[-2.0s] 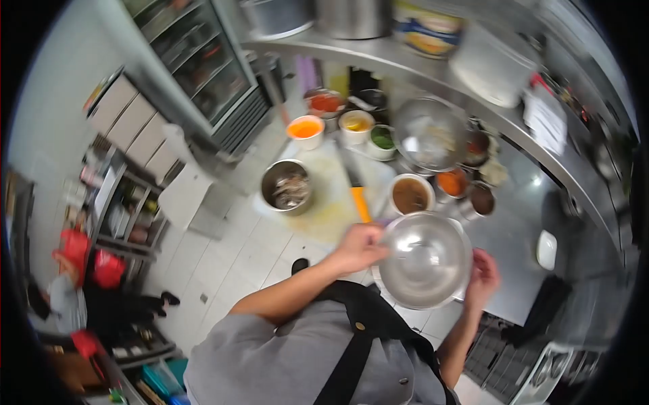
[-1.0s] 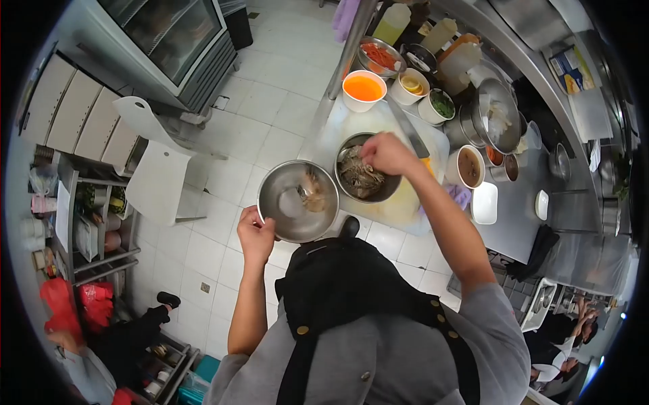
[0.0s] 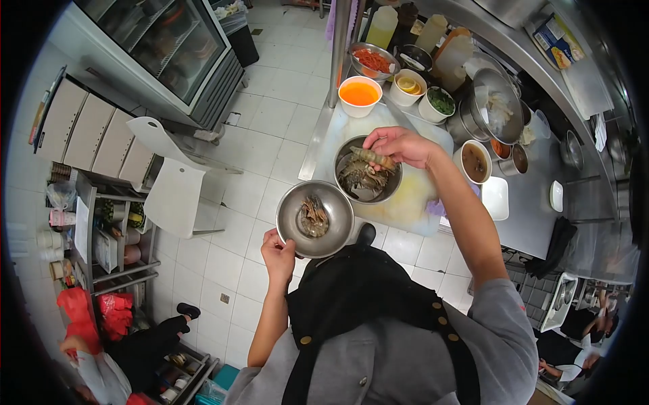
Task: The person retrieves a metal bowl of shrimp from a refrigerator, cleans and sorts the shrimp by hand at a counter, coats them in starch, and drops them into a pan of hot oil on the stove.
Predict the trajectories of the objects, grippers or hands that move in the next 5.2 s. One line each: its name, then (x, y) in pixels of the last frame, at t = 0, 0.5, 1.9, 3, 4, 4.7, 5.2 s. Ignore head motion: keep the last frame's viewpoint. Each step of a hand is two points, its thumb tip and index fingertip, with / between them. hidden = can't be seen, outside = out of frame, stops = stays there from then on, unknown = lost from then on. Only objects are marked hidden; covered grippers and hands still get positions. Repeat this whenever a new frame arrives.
shallow steel mixing bowl: (314, 219) (321, 223) (312, 220) (329, 199) (340, 190) stops
bunch of raw shrimp: (363, 177) (363, 177) (363, 177) (329, 201) (340, 189) stops
raw shrimp with reddish head: (313, 218) (317, 223) (310, 217) (325, 193) (346, 186) hidden hidden
left hand: (293, 238)/(289, 247) (297, 240)/(294, 249) (290, 234)/(287, 243) (302, 214)/(297, 220) (311, 206)/(306, 211) (314, 202)/(312, 208) (315, 202)/(312, 211)
right hand: (376, 151)/(367, 149) (361, 177)/(362, 175) (360, 168)/(352, 157) (379, 169)/(371, 160) (383, 179)/(373, 169) (418, 125)/(406, 117) (383, 150)/(382, 141)

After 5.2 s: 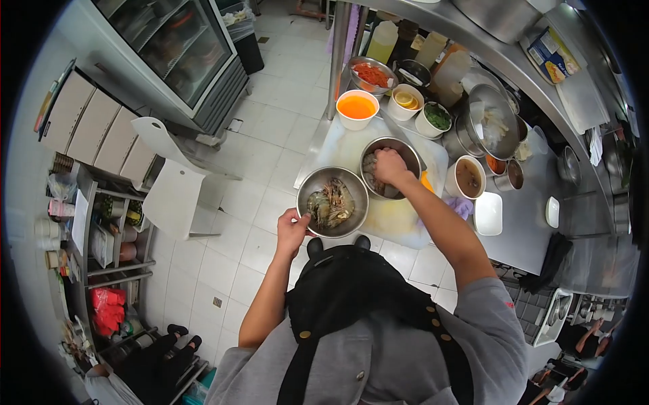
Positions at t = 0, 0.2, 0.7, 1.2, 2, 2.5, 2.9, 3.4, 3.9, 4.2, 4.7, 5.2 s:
shallow steel mixing bowl: (333, 201) (332, 202) (333, 201) (333, 201) (333, 201) (333, 201) (335, 202) (338, 204) (410, 223) (487, 249) (531, 251) (536, 250)
deep round steel container: (390, 168) (390, 168) (390, 168) (390, 168) (390, 168) (390, 168) (390, 169) (381, 166) (526, 235) (519, 220) stops
bunch of raw shrimp: (331, 204) (329, 205) (336, 206) (336, 206) (336, 206) (336, 206) (331, 203) (337, 206) (409, 224) (483, 249) (524, 250) (528, 248)
raw grey shrimp: hidden hidden (390, 154) (394, 158) (401, 166) (343, 199) hidden hidden hidden hidden hidden hidden
left hand: (308, 211)/(305, 219) (308, 209)/(306, 217) (299, 206)/(290, 204) (338, 199)/(336, 195) (392, 166)/(397, 143) (303, 185)/(297, 174) (304, 216)/(294, 214) (310, 210)/(307, 213) (377, 235)/(377, 229) (464, 257)/(465, 249) (517, 250)/(518, 250) (524, 250)/(524, 252)
right hand: (378, 163)/(377, 154) (373, 166)/(376, 155) (392, 157)/(394, 145) (386, 173)/(390, 163) (404, 172)/(411, 147) (353, 206)/(353, 192) (422, 173)/(421, 167) (415, 190)/(421, 181) (531, 253)/(532, 250) (534, 244)/(530, 243) (547, 262)/(551, 254) (553, 259)/(555, 251)

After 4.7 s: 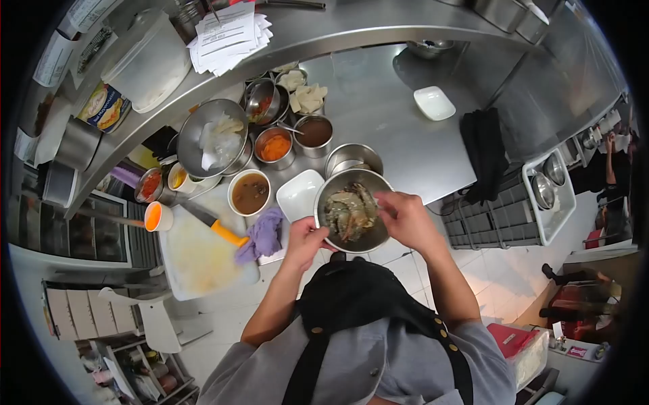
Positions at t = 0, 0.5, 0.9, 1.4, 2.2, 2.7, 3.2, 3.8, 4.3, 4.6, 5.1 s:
shallow steel mixing bowl: (354, 211) (364, 201) (485, 224) (566, 289) (592, 196) (576, 149) (564, 127) (551, 90) (550, 81) stops
bunch of raw shrimp: (351, 212) (358, 205) (475, 222) (559, 282) (588, 198) (573, 152) (561, 130) (550, 94) (548, 84) stops
left hand: (326, 227)/(329, 225) (339, 219)/(340, 220) (463, 229)/(461, 233) (557, 285)/(556, 286) (587, 198)/(587, 200) (574, 158)/(574, 158) (565, 140)/(565, 140) (555, 103)/(554, 102) (553, 94)/(554, 94) stops
right hand: (383, 209)/(379, 193) (390, 197)/(384, 184) (494, 236)/(496, 233) (562, 287)/(566, 285) (602, 195)/(602, 190) (588, 113)/(586, 108) (549, 35)/(546, 33) (508, 29)/(503, 27) (501, 27)/(499, 26) (516, 31)/(510, 27) (532, 24)/(531, 23)

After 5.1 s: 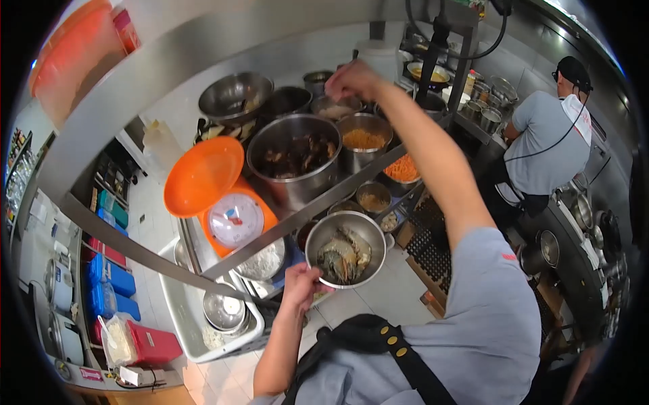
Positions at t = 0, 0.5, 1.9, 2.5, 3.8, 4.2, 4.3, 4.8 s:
shallow steel mixing bowl: (345, 249) (382, 261) (370, 251) (333, 254) (267, 265) (268, 297) (279, 323) (294, 312)
bunch of raw shrimp: (344, 256) (379, 266) (370, 249) (334, 252) (269, 259) (260, 263) stops
left hand: (320, 268)/(323, 268) (357, 268)/(356, 270) (349, 263)/(355, 260) (322, 269)/(324, 269) (250, 261)/(246, 253) (272, 327)/(264, 323) (277, 348)/(266, 338) (287, 332)/(286, 340)
right hand: (333, 90)/(331, 87) (391, 236)/(388, 234) (385, 230)/(381, 227) (346, 245)/(348, 241) (254, 249)/(251, 242) (257, 242)/(255, 238) (249, 241)/(246, 237) (248, 241)/(246, 240)

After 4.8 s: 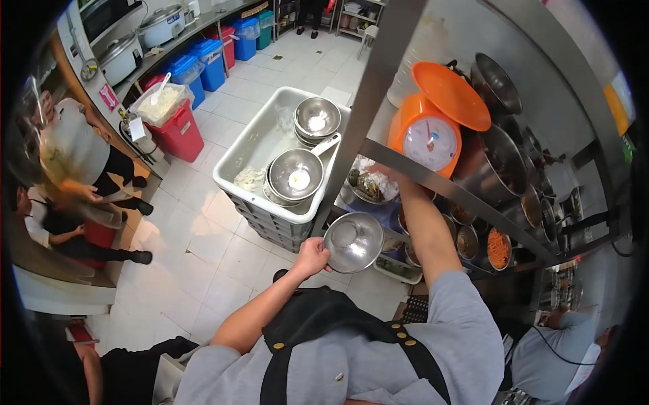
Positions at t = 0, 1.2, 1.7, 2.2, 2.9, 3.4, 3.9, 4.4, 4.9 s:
shallow steel mixing bowl: (353, 242) (340, 241) (342, 243) (341, 243) (343, 245) (344, 246) (350, 240) (353, 233) (354, 235)
left hand: (326, 248)/(320, 252) (319, 245)/(315, 248) (319, 246)/(318, 249) (320, 245)/(316, 248) (321, 246)/(323, 248) (323, 246)/(324, 248) (328, 244)/(326, 245) (333, 236)/(337, 236) (331, 239)/(338, 237)
right hand: (382, 162)/(378, 159) (380, 164)/(382, 159) (384, 173)/(388, 165) (386, 177)/(388, 166) (380, 167)/(382, 157) (378, 165)/(380, 152) (380, 160)/(384, 155) (406, 178)/(406, 167) (377, 177)/(373, 167)

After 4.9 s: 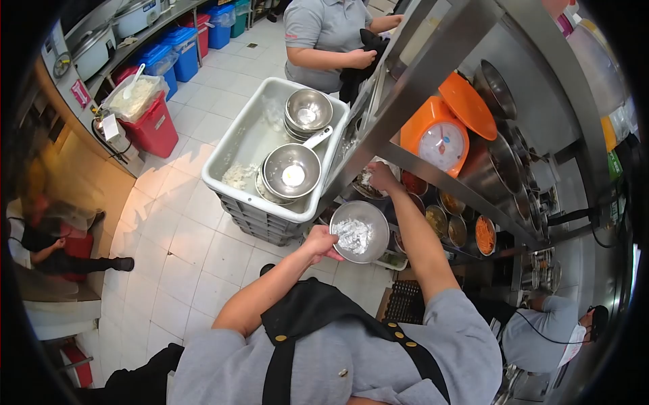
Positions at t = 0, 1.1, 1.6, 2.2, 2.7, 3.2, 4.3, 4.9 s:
bunch of raw shrimp: (369, 180) (370, 181) (372, 180) (372, 182) (371, 179) (370, 179) (345, 235) (342, 241)
right hand: (373, 171)/(369, 161) (378, 169)/(378, 165) (381, 166)/(379, 157) (376, 166)/(372, 161) (381, 170)/(377, 157) (379, 166)/(376, 156) (362, 152)/(363, 146) (373, 160)/(373, 156)

